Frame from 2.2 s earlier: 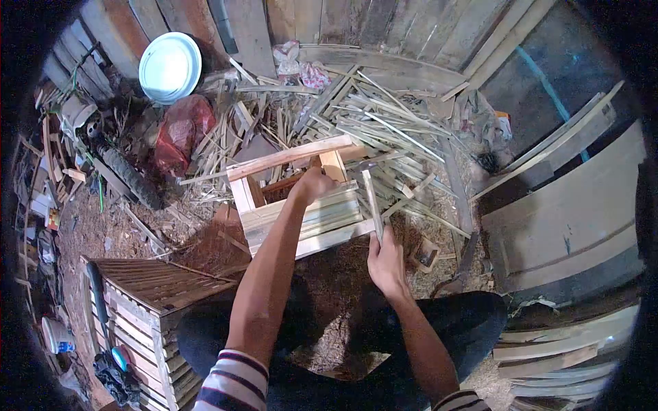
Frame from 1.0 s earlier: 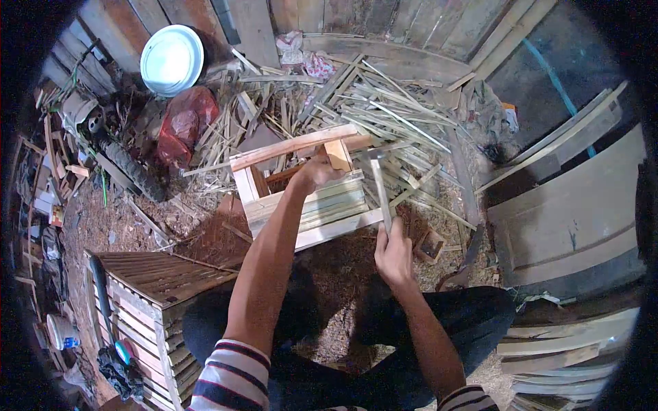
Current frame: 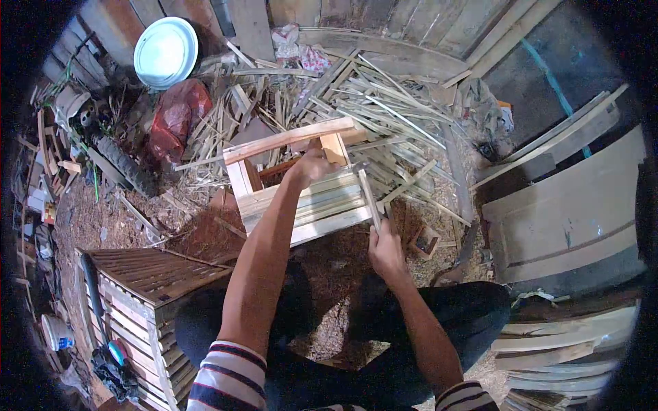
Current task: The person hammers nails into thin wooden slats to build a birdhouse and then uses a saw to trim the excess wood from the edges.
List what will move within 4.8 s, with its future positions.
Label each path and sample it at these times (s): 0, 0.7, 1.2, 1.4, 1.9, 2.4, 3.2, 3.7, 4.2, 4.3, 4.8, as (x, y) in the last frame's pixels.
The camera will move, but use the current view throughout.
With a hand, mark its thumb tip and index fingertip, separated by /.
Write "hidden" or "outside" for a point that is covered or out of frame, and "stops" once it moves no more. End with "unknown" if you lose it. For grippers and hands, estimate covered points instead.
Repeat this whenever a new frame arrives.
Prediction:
wooden-handled hammer: (369, 198) (376, 168) (374, 166) (378, 167) (385, 176) (374, 204) (408, 231) (414, 238) stops
hand saw: (464, 250) (464, 250) (464, 250) (464, 250) (464, 250) (464, 250) (464, 250) (465, 260) (472, 216) (486, 202) (418, 223)
left hand: (340, 169)/(341, 158) (335, 169)/(332, 162) (340, 172)/(340, 165) (341, 171)/(337, 163) (335, 170)/(320, 171) (329, 170)/(320, 178) (406, 250)/(403, 247) (443, 272)/(443, 267) (488, 243)/(479, 231) (480, 231)/(473, 214) (338, 190)/(330, 188)
right hand: (373, 225)/(382, 221) (366, 159)/(364, 164) (364, 164)/(364, 170) (368, 162)/(366, 170) (373, 177)/(381, 178) (377, 227)/(385, 226) (402, 253)/(401, 247) (458, 278)/(466, 277) (482, 219)/(477, 226) (504, 199)/(495, 210) (436, 242)/(430, 242)

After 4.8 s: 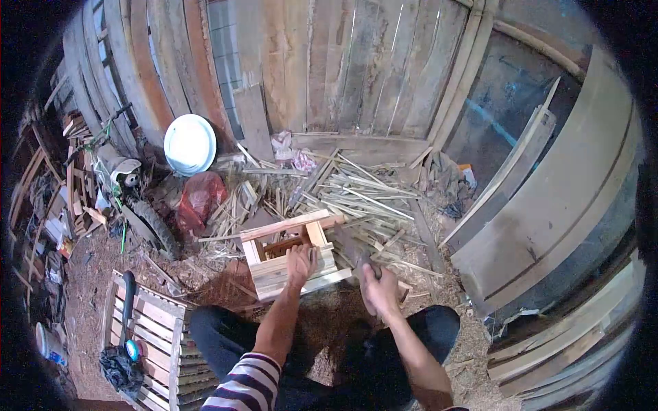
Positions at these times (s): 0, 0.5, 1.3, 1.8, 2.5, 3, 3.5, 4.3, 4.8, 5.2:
hand saw: (359, 258) (346, 280) (335, 269) (338, 287) (345, 302) (335, 284) (336, 273) (337, 298) (334, 271) (339, 283)
wooden slatted birdhouse: (291, 254) (294, 266) (294, 254) (294, 258) (295, 261) (294, 261) (296, 273) (295, 255) stops
left hand: (315, 250)/(310, 250) (322, 262)/(316, 264) (317, 245)/(315, 245) (321, 250)/(317, 252) (323, 256)/(318, 258) (323, 256)/(318, 257) (324, 271)/(319, 273) (323, 248)/(317, 250) stops
right hand: (367, 265)/(372, 271) (347, 293)/(355, 301) (333, 282)/(341, 292) (339, 292)/(344, 300) (345, 312)/(347, 317) (335, 298)/(339, 309) (335, 286)/(340, 296) (334, 306)/(340, 316) (334, 284)/(337, 297) (338, 295)/(340, 305)

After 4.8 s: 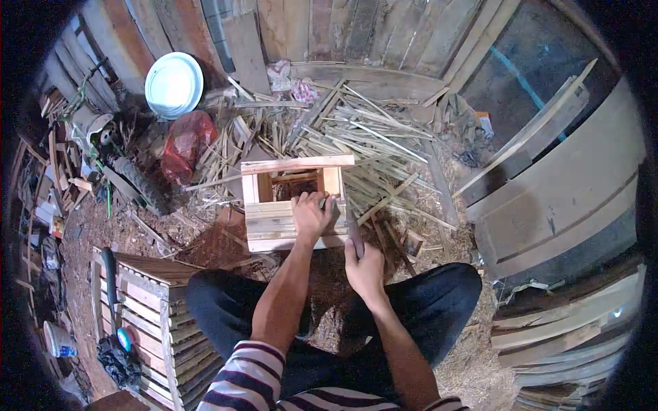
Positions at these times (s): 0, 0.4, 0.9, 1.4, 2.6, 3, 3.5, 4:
hand saw: (354, 229) (360, 246) (355, 239) (370, 235) (355, 240) (356, 256) (364, 261) (367, 219)
right hand: (352, 246)/(355, 261) (357, 260)/(359, 272) (353, 262)/(356, 273) (374, 248)/(371, 260) (352, 258)/(354, 263) (352, 263)/(353, 271) (360, 269)/(364, 280) (366, 214)/(369, 226)

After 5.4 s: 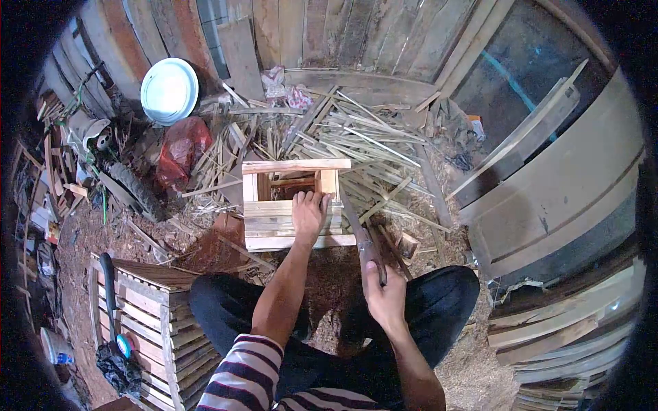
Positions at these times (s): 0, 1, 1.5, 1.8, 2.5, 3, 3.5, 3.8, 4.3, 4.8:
hand saw: (365, 244) (351, 217) (364, 232) (363, 247) (353, 246) (348, 230) (368, 230) (364, 238) (359, 246) (358, 253)
right hand: (370, 265)/(372, 280) (347, 219)/(350, 225) (373, 245)/(371, 251) (367, 260)/(366, 271) (351, 259)/(350, 270) (343, 247)/(344, 250) (386, 235)/(378, 253) (374, 253)/(370, 265) (365, 251)/(361, 263) (357, 258)/(355, 265)

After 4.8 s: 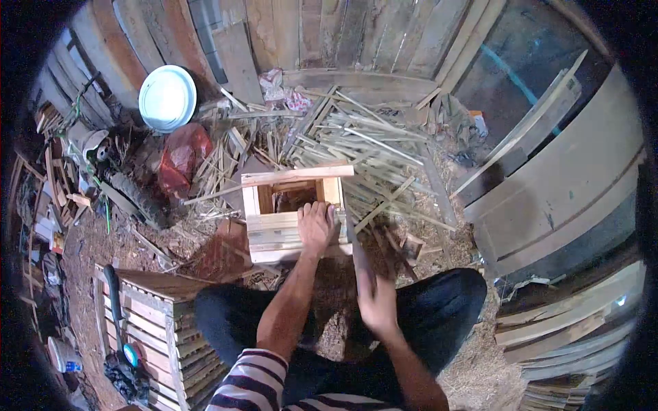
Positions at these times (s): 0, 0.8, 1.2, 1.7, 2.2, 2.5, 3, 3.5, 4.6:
hand saw: (361, 259) (358, 229) (357, 232) (361, 238) (382, 239) (364, 260) (353, 225) (372, 249) (364, 247)
left hand: (332, 209)/(327, 210) (333, 211)/(329, 212) (332, 212)/(327, 212) (333, 214)/(329, 214) (331, 207)/(326, 209) (330, 202)/(326, 202) stops
right hand: (360, 264)/(357, 271) (366, 240)/(357, 258) (357, 249)/(362, 264) (378, 244)/(375, 264) (397, 250)/(391, 269) (366, 280)/(368, 295) (358, 237)/(353, 248) (378, 261)/(379, 273) (368, 262)/(368, 279)

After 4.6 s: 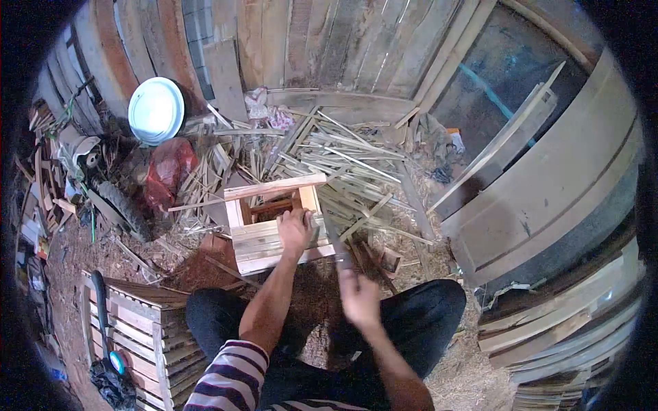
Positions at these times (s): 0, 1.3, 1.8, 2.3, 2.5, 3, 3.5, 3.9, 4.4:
hand saw: (342, 257) (358, 282) (360, 281) (356, 279) (356, 274) (355, 271) (359, 282) (354, 280) (338, 257)
wooden slatted birdhouse: (278, 223) (283, 243) (284, 247) (283, 241) (285, 242) (284, 240) (282, 238) stops
left hand: (309, 214)/(307, 215) (323, 236)/(311, 235) (323, 238)/(310, 244) (320, 231)/(307, 238) (319, 230)/(309, 238) (318, 226)/(307, 236) (315, 224)/(307, 233) (313, 220)/(307, 231) (312, 219)/(307, 229)
right hand: (346, 271)/(347, 288) (357, 300)/(361, 307) (365, 294)/(363, 301) (363, 292)/(361, 304) (368, 288)/(362, 299) (366, 288)/(364, 296) (370, 301)/(370, 315) (362, 302)/(362, 313) (344, 269)/(341, 280)

